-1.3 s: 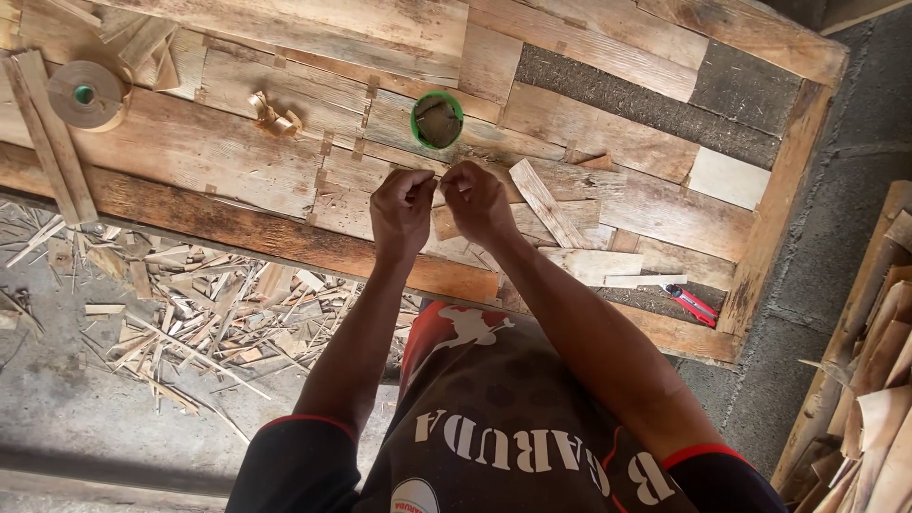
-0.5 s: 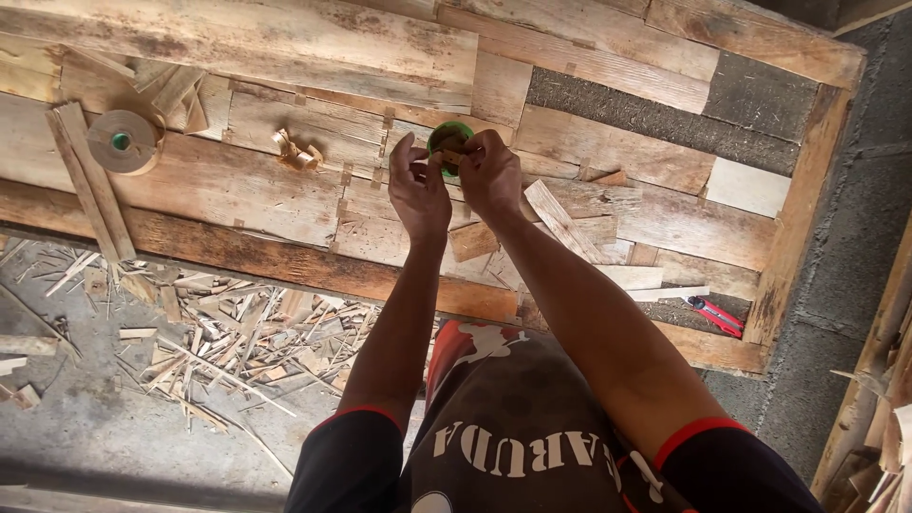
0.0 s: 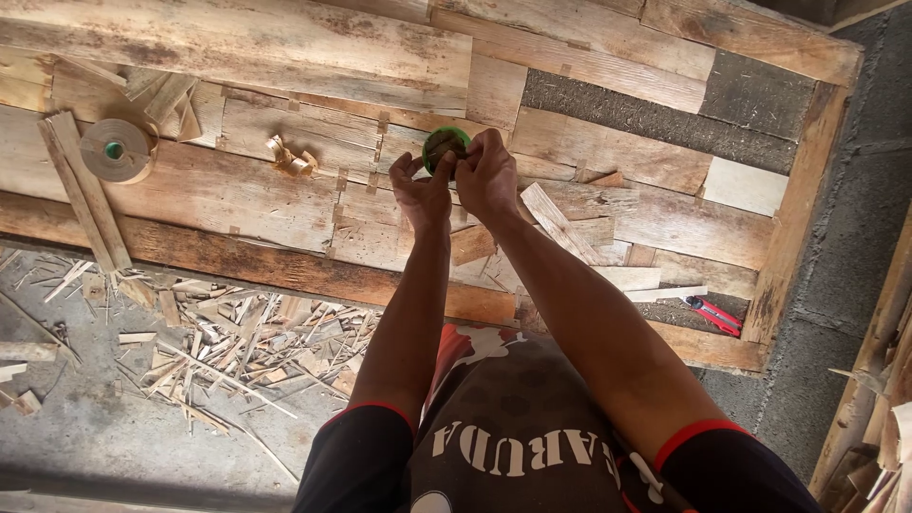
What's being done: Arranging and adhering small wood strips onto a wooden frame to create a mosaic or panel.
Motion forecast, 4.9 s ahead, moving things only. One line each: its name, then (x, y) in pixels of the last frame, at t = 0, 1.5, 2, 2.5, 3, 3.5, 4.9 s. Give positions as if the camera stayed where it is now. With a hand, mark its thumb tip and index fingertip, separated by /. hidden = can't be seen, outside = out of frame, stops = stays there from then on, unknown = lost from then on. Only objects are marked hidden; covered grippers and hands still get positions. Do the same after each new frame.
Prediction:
small piece of brown paper tape: (456, 157) (451, 165) (452, 164) (474, 199) (592, 239) (665, 281) (746, 269)
left hand: (450, 152)/(409, 152) (438, 160)/(428, 147) (436, 160)/(427, 148) (460, 200)/(461, 193) (583, 239)/(583, 232) (659, 276)/(657, 265) (707, 288)/(739, 271)
right hand: (468, 161)/(474, 150) (462, 157)/(482, 141) (461, 155)/(478, 148) (484, 204)/(490, 193) (600, 239)/(597, 245) (680, 282)/(674, 284) (757, 272)/(753, 267)

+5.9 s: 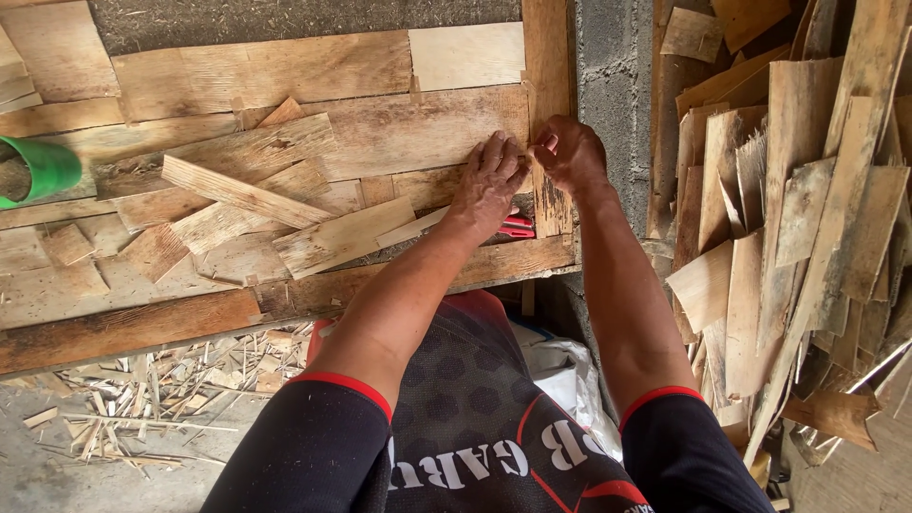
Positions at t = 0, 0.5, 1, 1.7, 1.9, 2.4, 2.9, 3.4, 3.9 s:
left hand: (500, 197)/(531, 163) (507, 205)/(529, 164) (499, 200)/(528, 164) (500, 208)/(518, 157) (498, 203)/(520, 155) (513, 210)/(529, 158) stops
right hand: (537, 153)/(538, 150) (526, 148)/(545, 139) (528, 148)/(540, 143) (539, 153)/(545, 142) (533, 162)/(542, 147) (530, 145)/(542, 139) stops

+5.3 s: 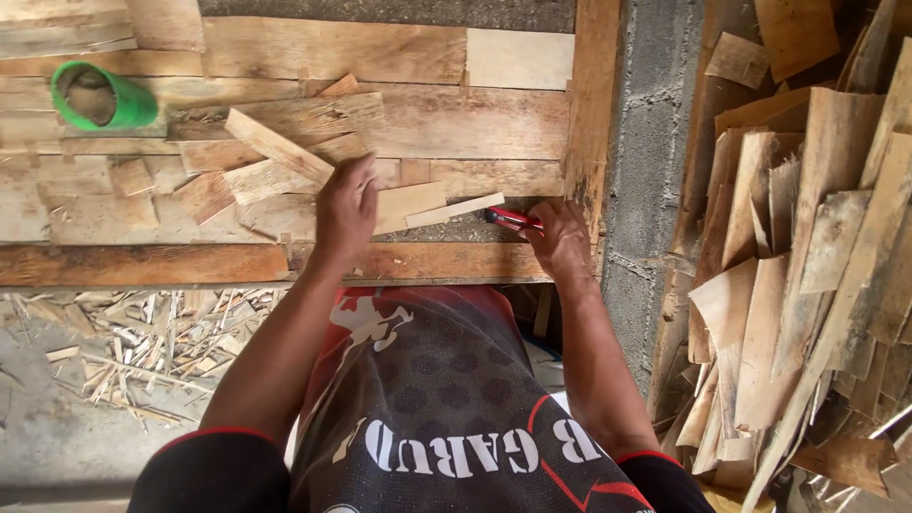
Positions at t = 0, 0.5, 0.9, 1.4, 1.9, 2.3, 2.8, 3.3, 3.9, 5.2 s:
red utility knife: (514, 219) (505, 223) (477, 220) (463, 256) (357, 187) (385, 115) (436, 164) (419, 176) (372, 215) (400, 235)
thin narrow pale wood strip: (455, 209) (433, 193) (438, 187) (443, 179) (443, 179) (443, 179) (309, 247) outside stops
pale rectangular veneer piece: (402, 205) (351, 263) (284, 301) (81, 315) outside stops
long light wood-grain strip: (282, 148) (282, 148) (282, 148) (282, 148) (335, 180) (359, 130) (359, 130) (359, 130) hidden (321, 159)
left hand: (376, 179)/(373, 154) (356, 250)/(332, 214) (328, 223)/(328, 207) (215, 185)/(180, 166) (252, 355)/(252, 347) (319, 362)/(329, 360) (239, 328)/(242, 324) (212, 263)/(215, 258) (211, 197)/(196, 181) (229, 203)/(230, 178)
right hand: (521, 232)/(533, 216) (525, 229)/(533, 223) (495, 239)/(489, 228) (445, 260)/(465, 253) (375, 214)/(387, 188) (393, 153)/(413, 120) (447, 190)/(467, 177) (433, 185)/(459, 184) (394, 230)/(409, 213) (420, 246)/(432, 227)

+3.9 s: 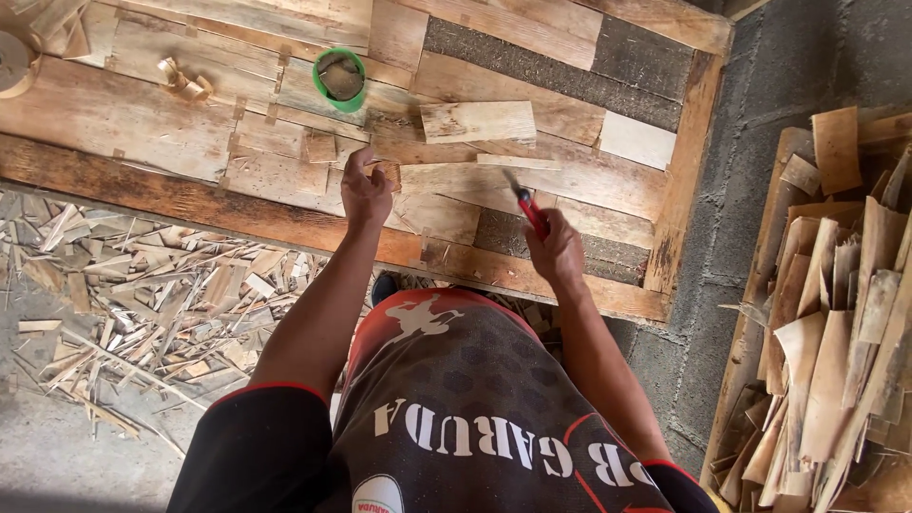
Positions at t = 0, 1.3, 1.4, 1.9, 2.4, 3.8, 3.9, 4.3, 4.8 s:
red utility knife: (527, 205) (519, 234) (519, 234) (526, 232) (564, 189) (682, 196) stops
long light wood-grain strip: hidden (450, 170) (448, 169) (413, 166) (429, 176) stops
speckled tan veneer strip: (456, 178) (456, 178) (456, 178) (456, 178) (482, 158) (700, 213) stops
left hand: (380, 165)/(369, 150) (389, 175)/(397, 156) (382, 172)/(393, 155) (372, 164)/(358, 149) (352, 295)/(351, 291) (369, 304)/(362, 296) (378, 300)/(371, 295) (367, 309)/(361, 299) (367, 308)/(360, 302)
right hand: (526, 226)/(541, 216) (526, 252)/(538, 240) (526, 251)/(537, 239) (527, 254)/(535, 239) (539, 208)/(554, 204) (738, 374)/(753, 372) (792, 399)/(807, 405) (816, 396)/(858, 392) (858, 409)/(858, 400)

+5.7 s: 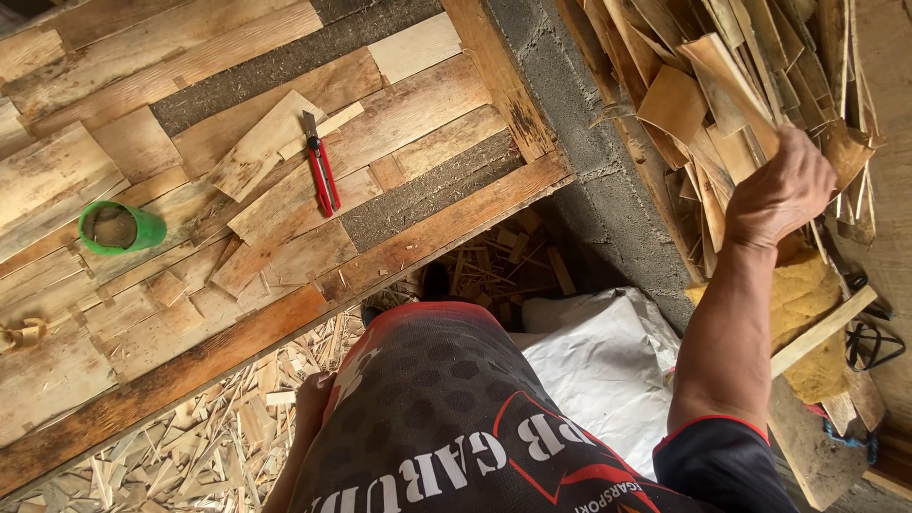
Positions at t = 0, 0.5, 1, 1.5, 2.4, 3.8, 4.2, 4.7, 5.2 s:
curved tan veneer strip: (731, 90) (743, 149) hidden hidden hidden hidden hidden hidden hidden
wide veneer sheet with dark knot: hidden hidden hidden (783, 33) (832, 40) (417, 179) (396, 259) (399, 249) (416, 215)
left hand: (334, 372)/(327, 373) (333, 370)/(329, 370) (332, 368)/(331, 370) (332, 376)/(328, 375) (329, 373)/(328, 375) (290, 236)/(289, 215) (311, 297)/(323, 303) (320, 301)/(337, 296) (356, 294)/(357, 296)
right hand: (794, 136)/(783, 130) (702, 155)/(703, 159) (725, 100)/(732, 102) (840, 70)/(825, 69) (873, 86)/(882, 95) (530, 138)/(524, 125) (485, 214)/(480, 205) (474, 225)/(475, 192) (492, 192)/(494, 158)

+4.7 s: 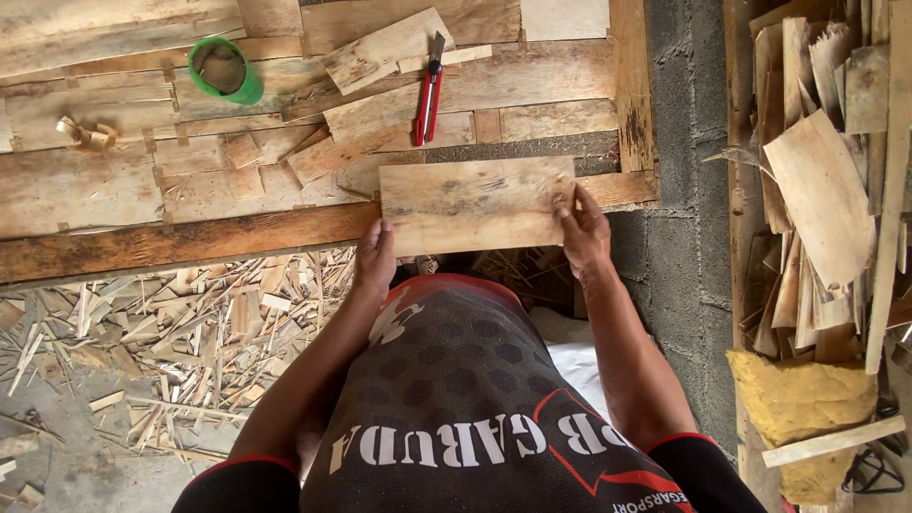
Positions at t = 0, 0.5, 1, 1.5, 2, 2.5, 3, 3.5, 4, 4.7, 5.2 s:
wide veneer sheet with dark knot: (477, 205) (506, 181) (515, 175) (488, 165) (435, 189) (426, 191) (416, 196) (432, 179) (513, 99) outside outside
left hand: (385, 222)/(400, 224) (420, 230)/(418, 233) (430, 227)/(434, 214) (389, 205)/(391, 202) (336, 237)/(335, 240) (331, 242)/(328, 232) (324, 243)/(321, 227) (343, 227)/(336, 206) (421, 151)/(413, 134) (390, 191)/(386, 189) (390, 180)/(387, 180)
right hand: (558, 212)/(570, 183) (585, 189)/(601, 159) (599, 180)/(598, 161) (577, 182)/(583, 159) (516, 209)/(545, 161) (527, 193)/(537, 162) (523, 195)/(524, 166) (538, 176)/(537, 155) (568, 124)/(566, 129) (614, 2)/outside outside/(610, 4)

